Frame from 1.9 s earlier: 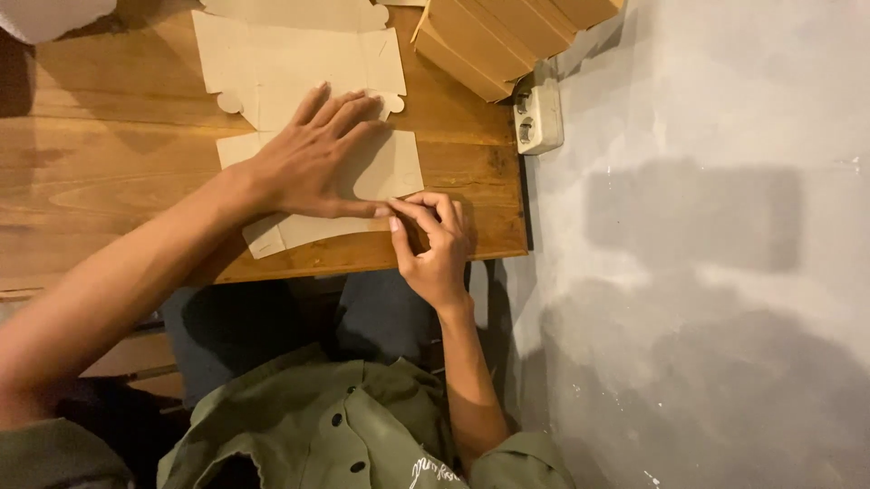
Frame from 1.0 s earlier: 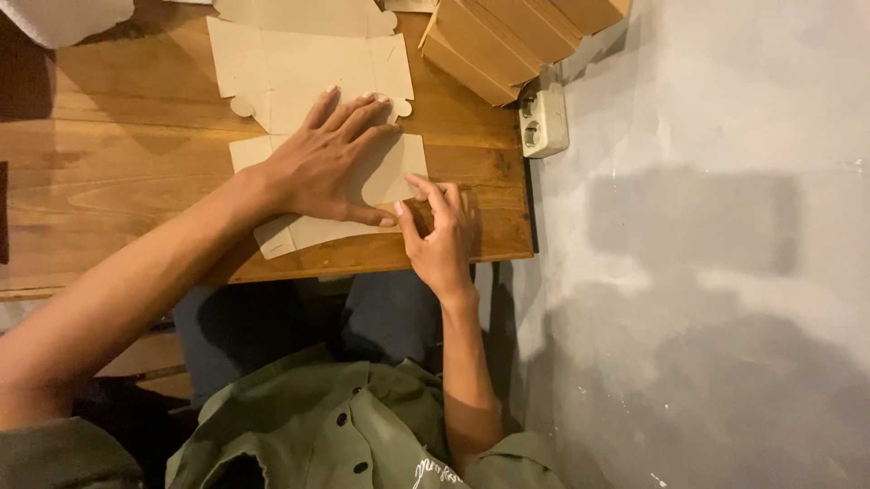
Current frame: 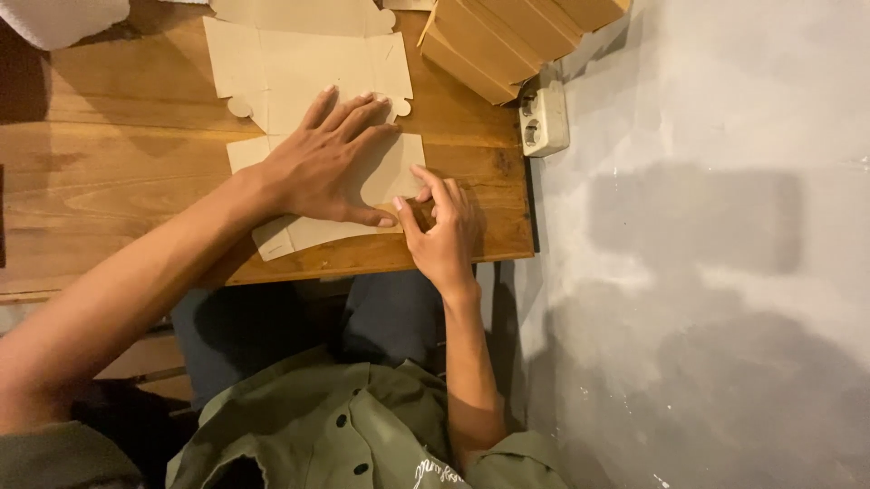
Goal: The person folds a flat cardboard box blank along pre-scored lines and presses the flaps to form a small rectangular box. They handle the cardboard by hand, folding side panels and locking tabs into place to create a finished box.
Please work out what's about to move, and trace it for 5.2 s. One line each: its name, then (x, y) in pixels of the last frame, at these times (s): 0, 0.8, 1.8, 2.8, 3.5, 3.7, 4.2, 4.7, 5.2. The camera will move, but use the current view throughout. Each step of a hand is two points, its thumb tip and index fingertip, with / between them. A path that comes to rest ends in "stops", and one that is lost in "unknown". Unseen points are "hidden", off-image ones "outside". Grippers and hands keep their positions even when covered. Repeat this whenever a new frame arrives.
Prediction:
left hand: (391, 229)/(397, 126) (392, 234)/(395, 135) (312, 232)/(292, 181) (318, 270)/(295, 219) (300, 242)/(284, 185) (304, 245)/(285, 176) (296, 221)/(280, 169) (300, 236)/(279, 173) (292, 215)/(275, 168)
right hand: (400, 200)/(411, 172) (397, 209)/(409, 179) (398, 219)/(400, 194) (369, 196)/(378, 190) (316, 229)/(360, 149) stops

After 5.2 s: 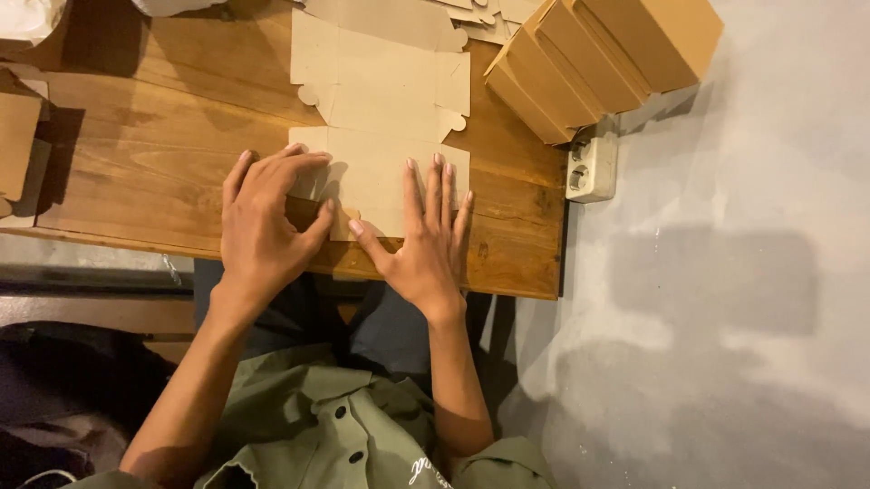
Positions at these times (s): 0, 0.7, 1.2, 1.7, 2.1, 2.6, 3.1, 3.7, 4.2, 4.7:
flat die-cut cardboard box blank: (382, 120) (381, 120) (381, 122) (382, 121) (380, 123) (383, 123) (377, 130) (384, 138) stops
left hand: (333, 207)/(327, 159) (336, 234)/(339, 176) (334, 209)/(336, 184) (339, 227)/(342, 198) (329, 222)/(345, 202) (320, 233)/(313, 218) (326, 196)/(315, 185) (429, 269)/(410, 198) (438, 276)/(426, 208) (438, 277)/(427, 208)
right hand: (349, 225)/(409, 161) (349, 225)/(408, 161) (350, 226)/(408, 163) (429, 220)/(413, 208) (459, 245)/(426, 216) (451, 221)/(448, 215) (435, 220)/(446, 210) (438, 218)/(429, 211) (440, 206)/(449, 182) (436, 183)/(453, 161)

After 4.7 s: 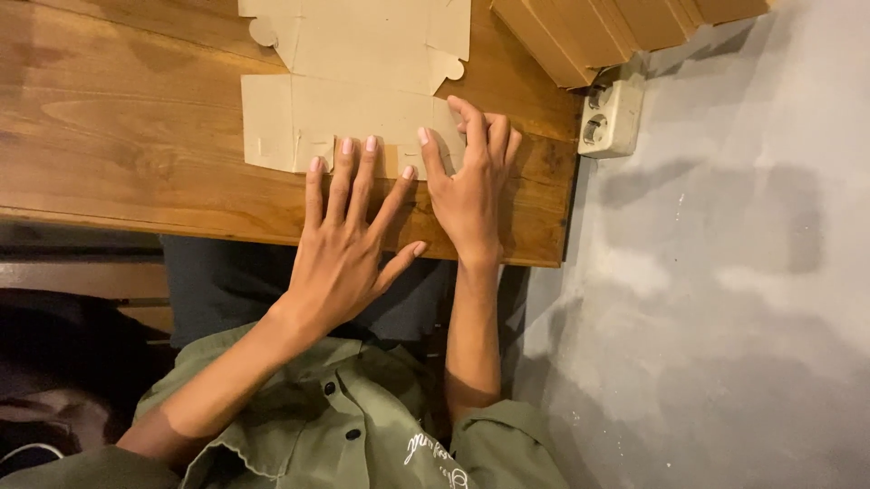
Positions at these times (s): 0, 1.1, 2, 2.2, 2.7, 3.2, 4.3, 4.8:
flat die-cut cardboard box blank: (359, 76) (363, 78) (361, 76) (362, 74) (361, 75) (363, 73) (348, 58) (345, 55)
left hand: (429, 246)/(415, 166) (430, 244)/(416, 165) (428, 244)/(414, 165) (429, 244)/(415, 166) (429, 246)/(416, 166) (428, 244)/(416, 166) (370, 227)/(349, 147) (299, 170)/(282, 123)
right hand: (426, 134)/(447, 106) (422, 138)/(452, 97) (428, 139)/(437, 123) (429, 132)/(438, 118) (427, 164)/(437, 114) (435, 138)/(439, 104) (401, 144)/(383, 120) (323, 148)/(366, 117)

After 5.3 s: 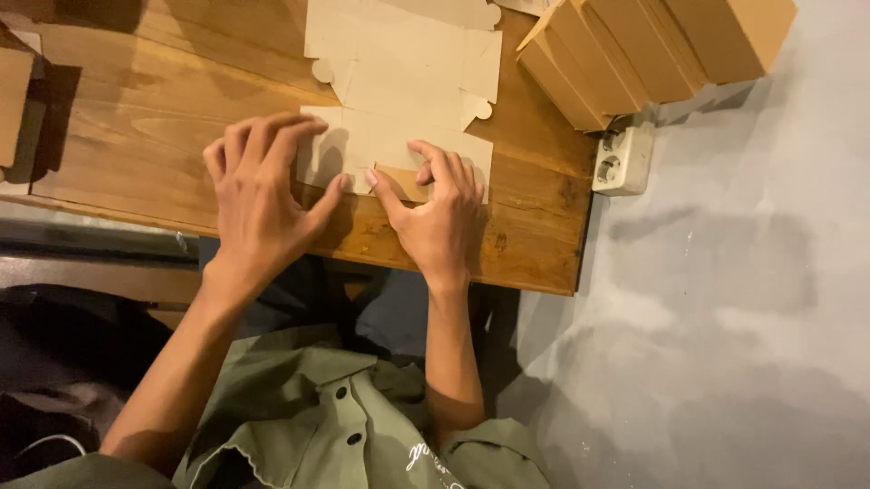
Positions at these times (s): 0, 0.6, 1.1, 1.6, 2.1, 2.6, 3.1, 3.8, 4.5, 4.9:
left hand: (345, 175)/(320, 130) (355, 145)/(323, 107) (358, 185)/(334, 122) (362, 156)/(328, 114) (350, 179)/(341, 123) (350, 156)/(310, 85) (350, 190)/(332, 101) (349, 158)/(324, 94) (350, 164)/(330, 103) (344, 188)/(337, 117)

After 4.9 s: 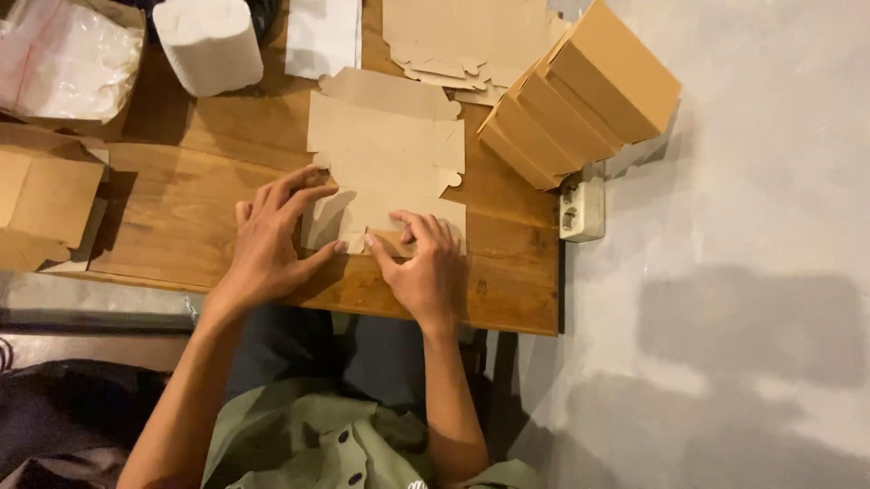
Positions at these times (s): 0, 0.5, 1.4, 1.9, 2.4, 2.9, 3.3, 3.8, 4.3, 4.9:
flat die-cut cardboard box blank: (387, 167) (390, 165) (387, 170) (383, 173) (386, 184) stops
left hand: (339, 252)/(332, 196) (352, 228)/(336, 185) (347, 231)/(333, 193) (355, 269)/(340, 223) (314, 254)/(343, 244) (345, 272)/(354, 286) (360, 274)/(358, 270) (363, 280)/(363, 262) (358, 284)/(380, 243) (413, 283)/(424, 241)
right hand: (362, 244)/(389, 219) (383, 232)/(393, 217) (389, 230)/(394, 221) (406, 242)/(413, 229) (456, 260)/(450, 239) (481, 263)/(472, 242) (469, 256)/(462, 242) (456, 234)/(467, 209) (443, 254)/(459, 217) (435, 253)/(457, 226)

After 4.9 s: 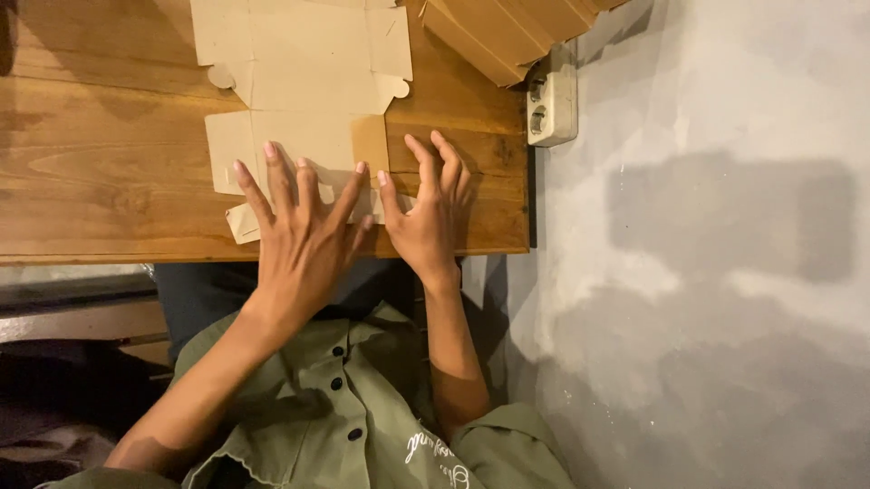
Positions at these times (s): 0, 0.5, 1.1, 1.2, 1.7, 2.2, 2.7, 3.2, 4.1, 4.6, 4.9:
left hand: (362, 214)/(365, 163) (381, 220)/(364, 161) outside/(516, 476) outside/(523, 484) outside unknown
right hand: (383, 175)/(405, 140) (383, 124)/(422, 88) (388, 126)/(414, 90) (388, 128)/(414, 90) (388, 160)/(417, 98) (387, 161)/(414, 99) (384, 180)/(416, 100) (381, 154)/(423, 93) (378, 176)/(417, 129) (382, 166)/(400, 177) (386, 129)/(403, 140)

